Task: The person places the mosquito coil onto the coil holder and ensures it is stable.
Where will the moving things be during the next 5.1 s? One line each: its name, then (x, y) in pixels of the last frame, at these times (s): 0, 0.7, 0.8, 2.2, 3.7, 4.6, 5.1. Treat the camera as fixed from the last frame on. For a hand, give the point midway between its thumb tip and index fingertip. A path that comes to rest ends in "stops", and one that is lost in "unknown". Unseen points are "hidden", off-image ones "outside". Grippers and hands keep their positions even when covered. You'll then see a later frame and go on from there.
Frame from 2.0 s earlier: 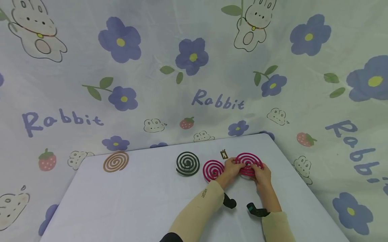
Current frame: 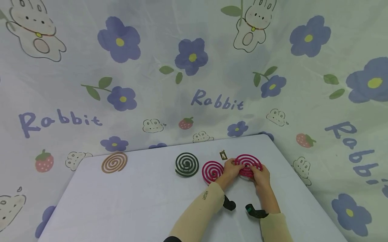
left hand: (240, 164) (239, 165) (238, 165) (238, 177) (217, 188) (172, 182) (146, 186)
right hand: (252, 166) (251, 167) (251, 167) (257, 175) (232, 178) (198, 178) (179, 184)

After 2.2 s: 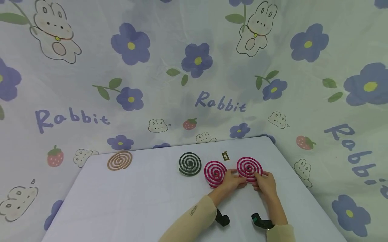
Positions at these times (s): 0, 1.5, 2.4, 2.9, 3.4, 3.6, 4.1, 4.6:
left hand: (239, 176) (219, 186) (176, 179) (151, 183) (127, 184) (120, 183) (113, 175) (109, 171)
right hand: (258, 174) (234, 177) (201, 176) (183, 182) (168, 188) (163, 188) (153, 190) (149, 191)

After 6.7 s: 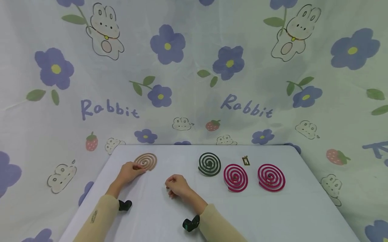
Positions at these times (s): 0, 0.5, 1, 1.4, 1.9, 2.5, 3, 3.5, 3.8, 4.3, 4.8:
beige mosquito coil: (145, 162) (149, 169) (153, 174) (156, 176) (157, 176) (156, 177) (159, 175) (163, 174) (168, 175) (173, 174) (179, 174)
left hand: (139, 172) (141, 179) (143, 184) (147, 187) (146, 187) (142, 178) (145, 173) (149, 173) (153, 173) (158, 174) (164, 174)
right hand: (161, 185) (160, 183) (159, 181) (160, 178) (161, 178) (161, 178) (162, 177) (165, 176) (167, 173) (173, 173) (180, 171)

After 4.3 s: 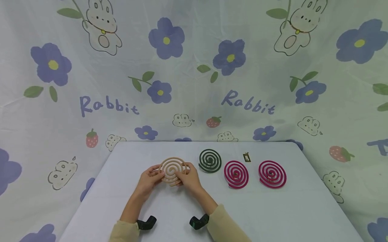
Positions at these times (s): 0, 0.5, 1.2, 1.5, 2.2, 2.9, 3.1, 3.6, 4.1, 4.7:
beige mosquito coil: (173, 171) (179, 172) (186, 173) (188, 174) (194, 169) (206, 156) (210, 147) (221, 129) (231, 119) (239, 130)
left hand: (159, 171) (164, 171) (172, 171) (175, 173) (182, 168) (195, 152) (198, 143) (210, 126) (222, 116) (230, 127)
right hand: (173, 170) (180, 168) (188, 170) (190, 173) (196, 169) (207, 153) (211, 143) (223, 128) (233, 119) (240, 130)

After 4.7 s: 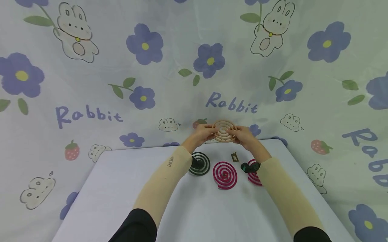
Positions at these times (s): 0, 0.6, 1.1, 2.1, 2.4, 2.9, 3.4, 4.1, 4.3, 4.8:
beige mosquito coil: (224, 131) (230, 139) (232, 144) (236, 148) (235, 149) (235, 149) (236, 152) stops
left hand: (215, 129) (221, 138) (224, 143) (228, 147) (228, 148) (227, 149) (229, 151) stops
right hand: (225, 130) (231, 139) (234, 142) (236, 147) (235, 146) (235, 148) (237, 151) stops

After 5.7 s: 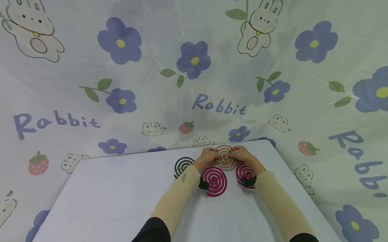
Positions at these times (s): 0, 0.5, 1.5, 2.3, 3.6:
left hand: (216, 154) (216, 154) (216, 155) (214, 156) (199, 160)

